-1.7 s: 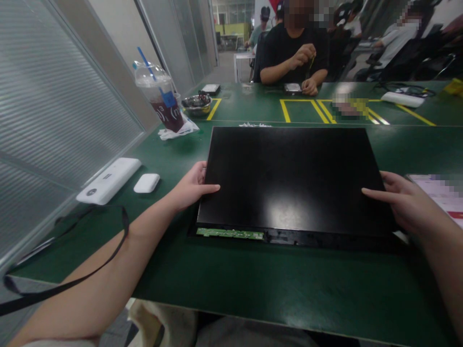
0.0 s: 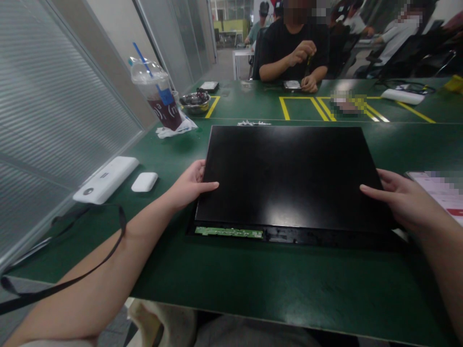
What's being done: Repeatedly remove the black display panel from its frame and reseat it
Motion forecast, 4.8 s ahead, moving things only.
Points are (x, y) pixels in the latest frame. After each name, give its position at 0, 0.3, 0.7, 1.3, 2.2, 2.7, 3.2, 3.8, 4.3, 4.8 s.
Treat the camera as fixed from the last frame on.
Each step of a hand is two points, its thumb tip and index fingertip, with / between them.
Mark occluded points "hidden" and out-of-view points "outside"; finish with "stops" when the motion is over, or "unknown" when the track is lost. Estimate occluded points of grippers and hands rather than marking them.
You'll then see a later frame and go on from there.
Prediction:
right hand: (356, 189)/(358, 171) (357, 188)/(358, 170) (357, 188)/(360, 171) (357, 190)/(359, 173) (356, 190)/(358, 174) (356, 191)/(360, 172) (356, 189)/(360, 179) (350, 192)/(357, 183) (353, 188)/(354, 182) (351, 190)/(353, 178)

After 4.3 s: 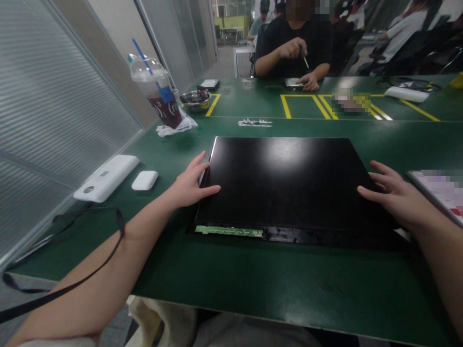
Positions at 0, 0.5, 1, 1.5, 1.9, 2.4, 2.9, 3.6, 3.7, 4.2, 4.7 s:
left hand: (222, 188)/(214, 167) (220, 188)/(214, 166) (220, 189)/(218, 169) (226, 196)/(227, 181) (230, 207)/(227, 181) (229, 207)/(227, 181) (230, 207)/(230, 176) (230, 195)/(232, 178) (230, 195)/(233, 178) (224, 185)/(222, 165) (210, 177)/(210, 170)
right hand: (354, 188)/(355, 181) (352, 189)/(355, 177) (353, 188)/(357, 182) (349, 190)/(359, 179) (347, 193)/(360, 183) (348, 193)/(359, 184) (351, 185)/(354, 173) (343, 192)/(340, 179) (343, 192)/(339, 180) (352, 187)/(348, 176) (360, 187)/(366, 174)

